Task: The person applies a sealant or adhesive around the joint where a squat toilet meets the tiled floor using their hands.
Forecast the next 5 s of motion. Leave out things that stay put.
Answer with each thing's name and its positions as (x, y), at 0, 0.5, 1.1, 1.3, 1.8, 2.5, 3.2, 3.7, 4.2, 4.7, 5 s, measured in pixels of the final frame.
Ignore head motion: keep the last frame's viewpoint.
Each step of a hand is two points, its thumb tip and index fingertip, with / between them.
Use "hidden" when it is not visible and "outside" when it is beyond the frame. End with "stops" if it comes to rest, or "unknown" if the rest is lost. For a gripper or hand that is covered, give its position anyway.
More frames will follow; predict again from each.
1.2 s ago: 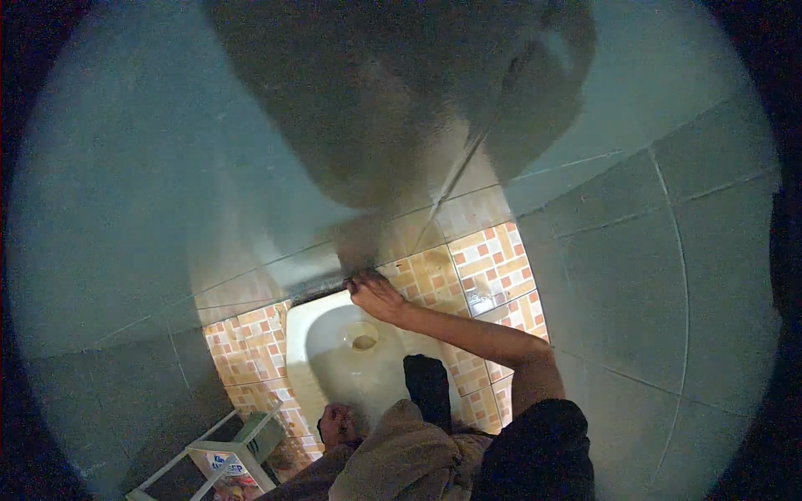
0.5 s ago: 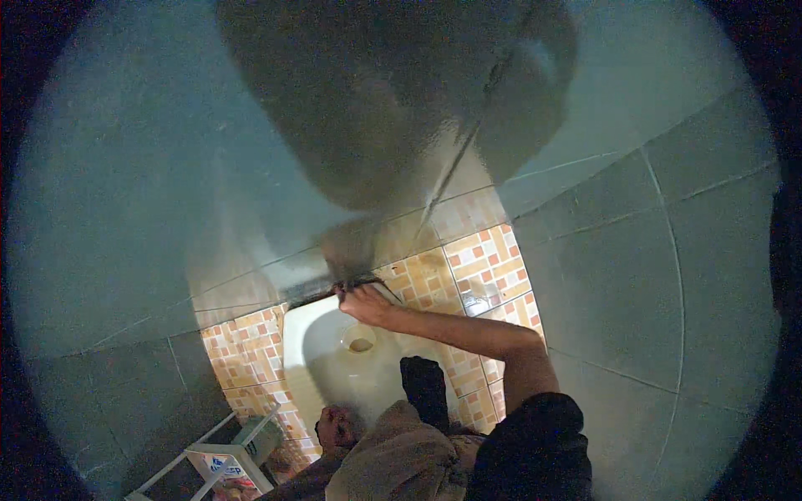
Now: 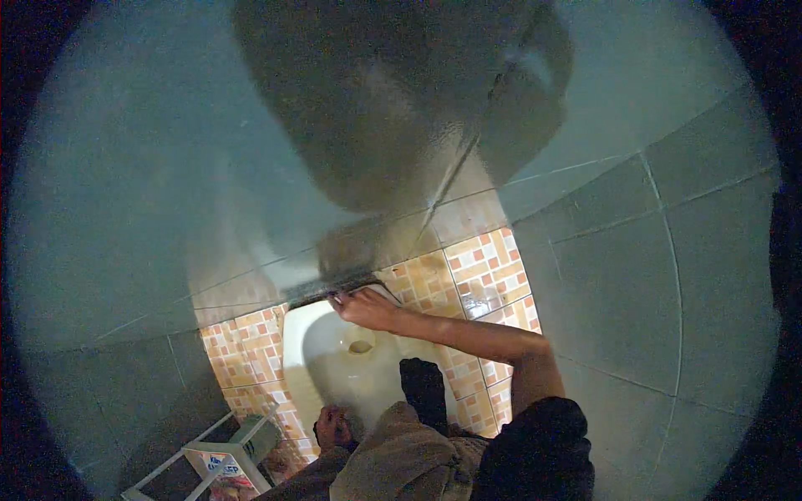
small dark scrubbing pad: (336, 301) (364, 278) (334, 295) (354, 284) (327, 294) (328, 301) (374, 276) (346, 291) (317, 306) (341, 290) (342, 295)
right hand: (349, 308)/(339, 295) (368, 296)/(369, 293) (339, 310)/(330, 297) (360, 307)/(358, 304) (337, 310)/(328, 298) (339, 309)/(325, 294) (379, 299)/(376, 294) (348, 311)/(351, 309) (327, 315)/(316, 305) (343, 310)/(346, 308) (354, 309)/(354, 304)

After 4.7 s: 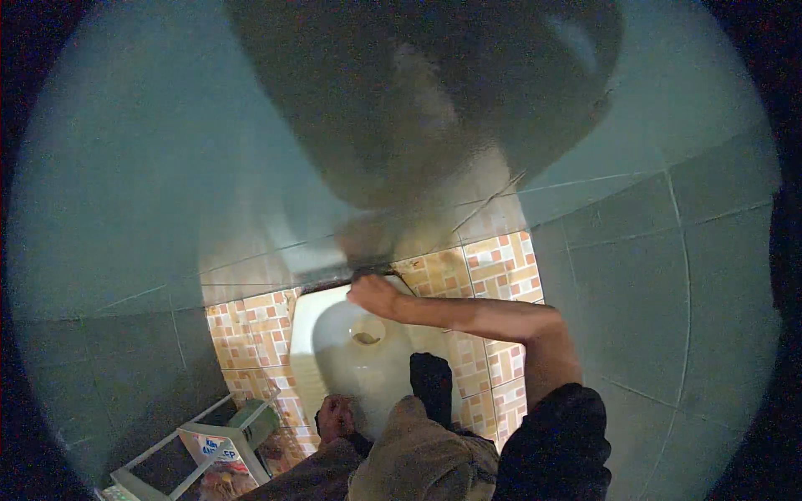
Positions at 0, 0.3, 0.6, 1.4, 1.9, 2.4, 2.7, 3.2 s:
small dark scrubbing pad: (356, 278) (358, 283) (328, 288) (326, 289) (398, 265) (326, 286) (375, 273) (327, 287)
right hand: (357, 298)/(360, 297) (369, 298)/(369, 293) (332, 301)/(330, 293) (336, 300)/(333, 292) (399, 286)/(400, 285) (337, 297)/(329, 287) (379, 293)/(376, 289) (343, 298)/(328, 283)

